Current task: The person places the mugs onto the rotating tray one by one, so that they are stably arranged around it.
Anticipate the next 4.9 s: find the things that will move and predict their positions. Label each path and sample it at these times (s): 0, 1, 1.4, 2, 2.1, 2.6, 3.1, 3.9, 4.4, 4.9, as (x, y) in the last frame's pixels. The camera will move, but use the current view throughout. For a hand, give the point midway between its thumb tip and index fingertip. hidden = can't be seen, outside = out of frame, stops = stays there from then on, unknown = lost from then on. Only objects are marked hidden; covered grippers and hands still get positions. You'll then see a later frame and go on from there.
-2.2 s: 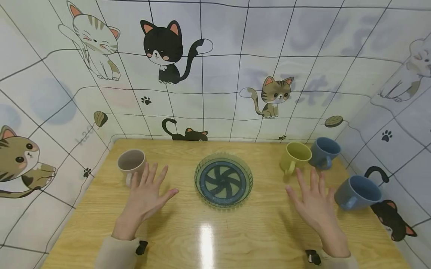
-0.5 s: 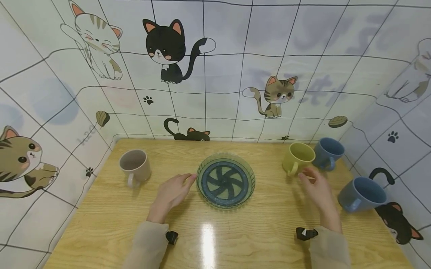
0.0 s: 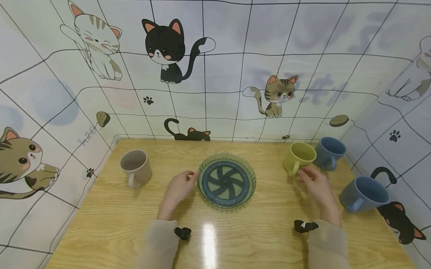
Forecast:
yellow-green mug: (300, 158) (300, 157) (300, 157) (299, 157) (299, 157) (289, 149) (266, 146) (237, 153) (229, 155) (227, 155)
right hand: (302, 169) (295, 169) (297, 171) (303, 170) (303, 170) (296, 166) (277, 164) (253, 166) (248, 164) (246, 162)

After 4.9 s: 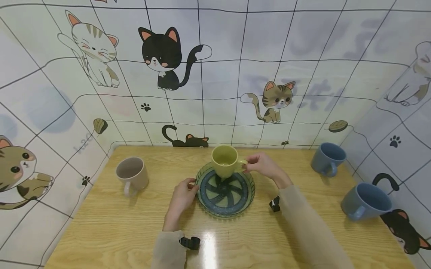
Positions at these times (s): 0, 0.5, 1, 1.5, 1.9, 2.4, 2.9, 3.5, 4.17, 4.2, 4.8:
right hand: (245, 168) (242, 166) (242, 164) (241, 164) (236, 161) (238, 160) (262, 157) (297, 155) (331, 159) (332, 159) (340, 167)

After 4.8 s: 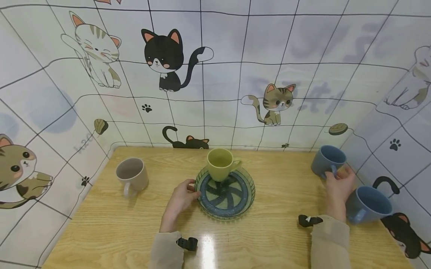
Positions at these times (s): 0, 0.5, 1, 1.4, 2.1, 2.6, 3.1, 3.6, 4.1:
blue mug: (329, 161) (329, 161) (329, 163) (328, 163) (315, 161) (306, 155) (292, 153) (271, 156) (252, 159)
right hand: (340, 169) (328, 173) (324, 172) (325, 172) (317, 169) (309, 165) (296, 167) (281, 173) (265, 175)

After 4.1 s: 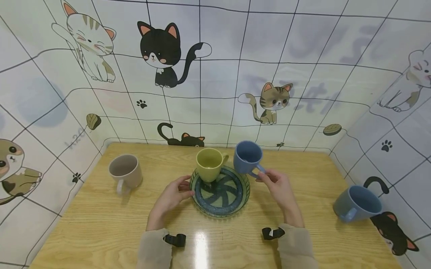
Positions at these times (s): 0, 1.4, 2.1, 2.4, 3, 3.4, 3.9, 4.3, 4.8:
blue mug: (248, 158) (234, 165) (234, 167) (234, 168) (229, 165) stops
right hand: (260, 174) (251, 178) (252, 176) (252, 176) (263, 171) (272, 173) (289, 177) (325, 182) (380, 203)

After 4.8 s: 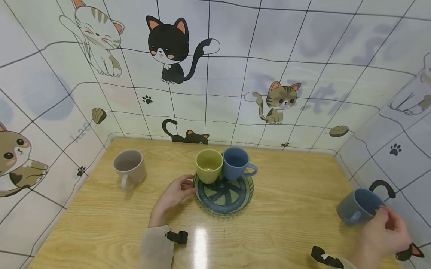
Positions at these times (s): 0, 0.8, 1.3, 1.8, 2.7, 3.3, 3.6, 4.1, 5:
blue mug: (360, 206) (360, 206) (362, 206) (363, 206) (363, 204) (354, 192) (342, 183) (325, 174) (294, 165)
right hand: (387, 207) (371, 216) (358, 214) (352, 214) (357, 212) (348, 205) (336, 198) (320, 189) (293, 183)

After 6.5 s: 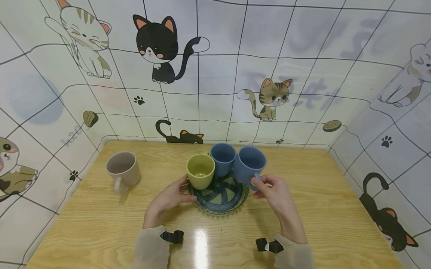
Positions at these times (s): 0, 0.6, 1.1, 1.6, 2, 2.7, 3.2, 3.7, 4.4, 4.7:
blue mug: (249, 165) (246, 168) (242, 171) stops
right hand: (255, 183) (253, 185) (250, 187) (248, 187) (248, 187) (246, 189) (246, 188) (251, 184) stops

